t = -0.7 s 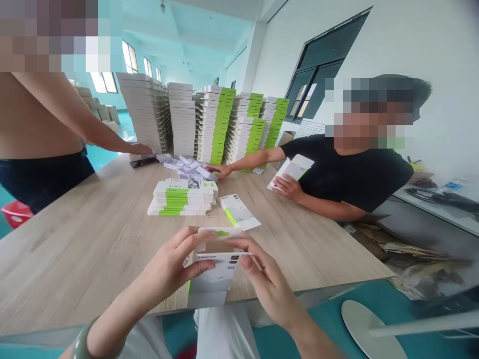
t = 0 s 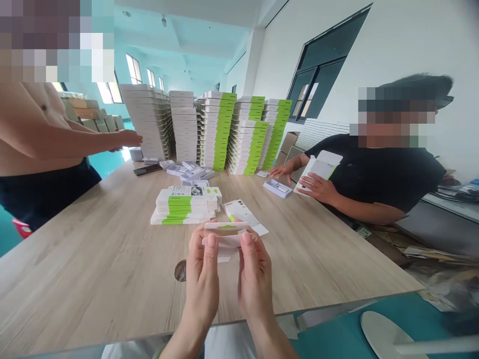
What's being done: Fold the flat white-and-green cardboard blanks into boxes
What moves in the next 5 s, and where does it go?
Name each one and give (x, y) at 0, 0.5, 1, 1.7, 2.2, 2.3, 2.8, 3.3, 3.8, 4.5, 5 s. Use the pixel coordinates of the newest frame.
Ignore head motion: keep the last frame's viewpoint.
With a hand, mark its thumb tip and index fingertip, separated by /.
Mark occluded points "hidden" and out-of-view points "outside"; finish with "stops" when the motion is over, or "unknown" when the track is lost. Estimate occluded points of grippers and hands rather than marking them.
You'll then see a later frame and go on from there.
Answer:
white-and-green cardboard box: (226, 245) (225, 244) (226, 247) (224, 247) (219, 251) (222, 251) (225, 271) (220, 266) (220, 266) (221, 265) (209, 252)
left hand: (211, 234)/(221, 232) (209, 229)/(211, 237) (211, 236)/(204, 237) (205, 238)/(206, 238) (203, 239)/(201, 240) (206, 238)/(203, 240) (207, 256)/(213, 258) (197, 243)/(211, 254) (203, 246)/(210, 246) (201, 241)/(211, 248) (207, 253)/(206, 254)
right hand: (244, 232)/(231, 225) (236, 234)/(237, 237) (242, 235)/(250, 242) (238, 238)/(244, 240) (242, 239)/(224, 241) (244, 238)/(227, 241) (244, 252)/(234, 258) (238, 243)/(234, 254) (232, 240)/(226, 245) (238, 243)/(234, 253) (219, 257)/(219, 247)

